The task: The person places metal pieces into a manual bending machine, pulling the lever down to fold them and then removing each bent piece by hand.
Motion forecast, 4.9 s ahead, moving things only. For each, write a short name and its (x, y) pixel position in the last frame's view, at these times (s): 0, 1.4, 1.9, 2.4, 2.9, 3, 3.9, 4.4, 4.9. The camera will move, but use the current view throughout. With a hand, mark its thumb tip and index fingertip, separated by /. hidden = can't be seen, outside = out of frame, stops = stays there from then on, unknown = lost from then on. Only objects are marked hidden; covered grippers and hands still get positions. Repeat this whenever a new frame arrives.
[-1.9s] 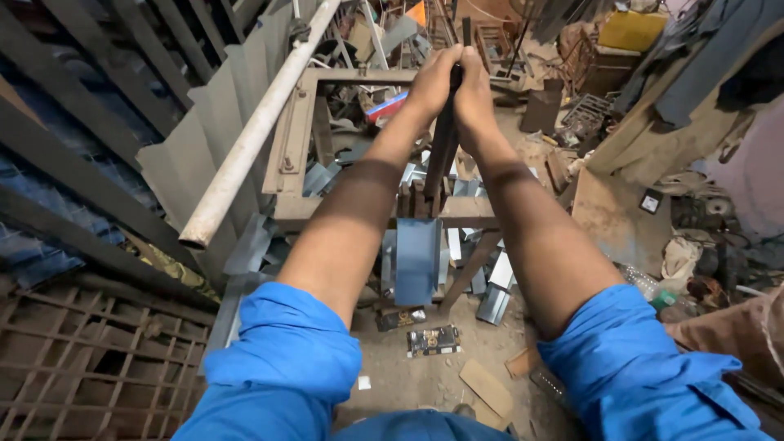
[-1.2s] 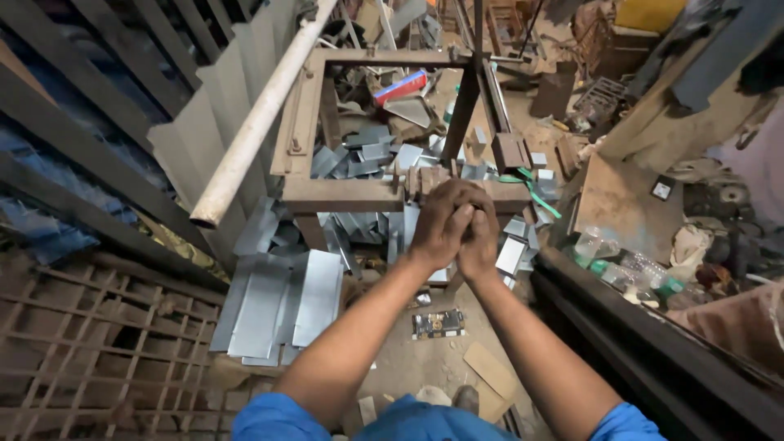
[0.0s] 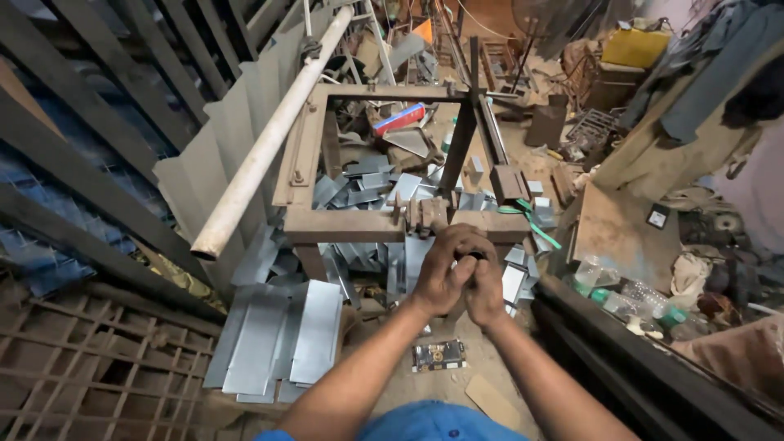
dark steel lever handle: (452, 246) (455, 153) (453, 143) (447, 138) stops
galvanized sheet metal channel: (416, 262) (433, 273) (433, 268) (427, 281) (355, 303) (350, 322) (343, 333) (373, 302) (423, 294)
left hand: (473, 257)/(474, 231) (399, 278)/(412, 256) (406, 284)/(410, 259) (427, 295)/(402, 281) (317, 285)/(362, 274) (296, 314)/(365, 295) (309, 323)/(329, 332) (352, 301)/(358, 305) (407, 288)/(404, 286)
right hand: (483, 262)/(464, 245) (456, 79)/(455, 96) (442, 53)/(443, 71) (437, 49)/(439, 65) (443, 46)/(443, 68) (444, 46)/(445, 70) (444, 46)/(444, 65) (442, 46)/(441, 60) (440, 46)/(439, 61)

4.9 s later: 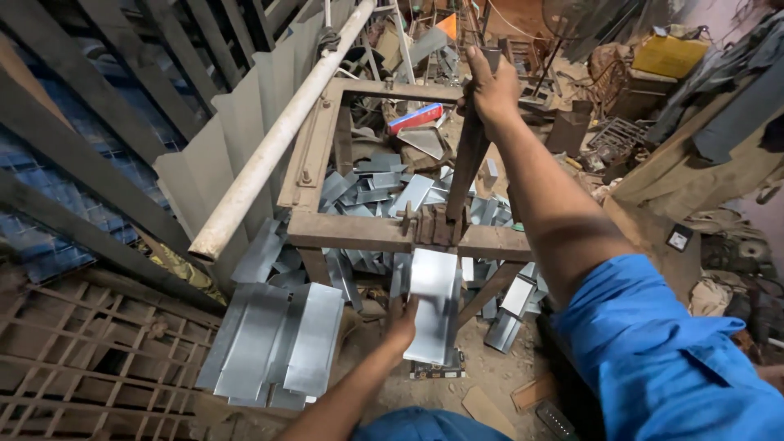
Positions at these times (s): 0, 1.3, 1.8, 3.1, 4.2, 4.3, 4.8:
galvanized sheet metal channel: (431, 306) (431, 300) (429, 298) (432, 292) (431, 277) stops
left hand: (414, 297)/(411, 293) (415, 295)/(409, 288) (413, 294)/(407, 289) (412, 290)/(409, 283) (414, 268)/(412, 258) stops

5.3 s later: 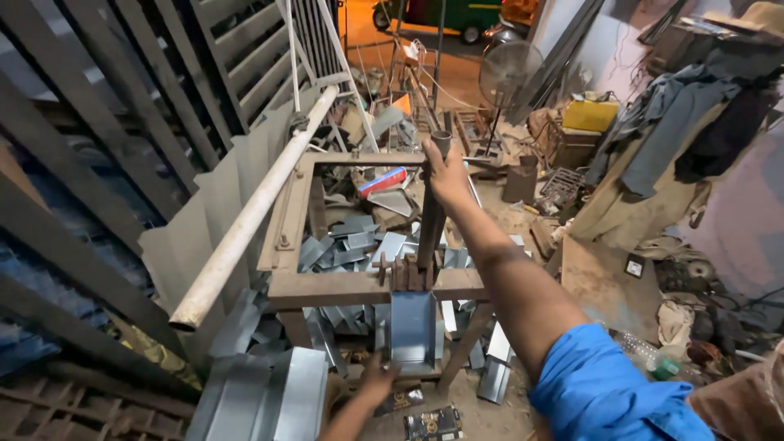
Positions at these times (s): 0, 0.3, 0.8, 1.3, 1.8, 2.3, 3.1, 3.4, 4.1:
dark steel lever handle: (432, 206) (433, 206) (432, 210) (431, 219) (432, 216) (440, 255) (440, 304) (438, 279) (435, 226)
left hand: (402, 360)/(385, 347) (393, 375)/(377, 359) (387, 386)/(374, 370) (375, 299)/(371, 289) (464, 136)/(462, 138) (470, 222)/(464, 223) (480, 320)/(474, 314) (476, 262)/(470, 268) (463, 167)/(464, 188)
right hand: (427, 142)/(427, 151) (428, 143)/(428, 154) (427, 149)/(429, 151) (427, 155)/(431, 158) (429, 169)/(442, 144) (440, 235)/(444, 214) (442, 337)/(451, 306) (403, 389)/(405, 347) (411, 341)/(405, 337)

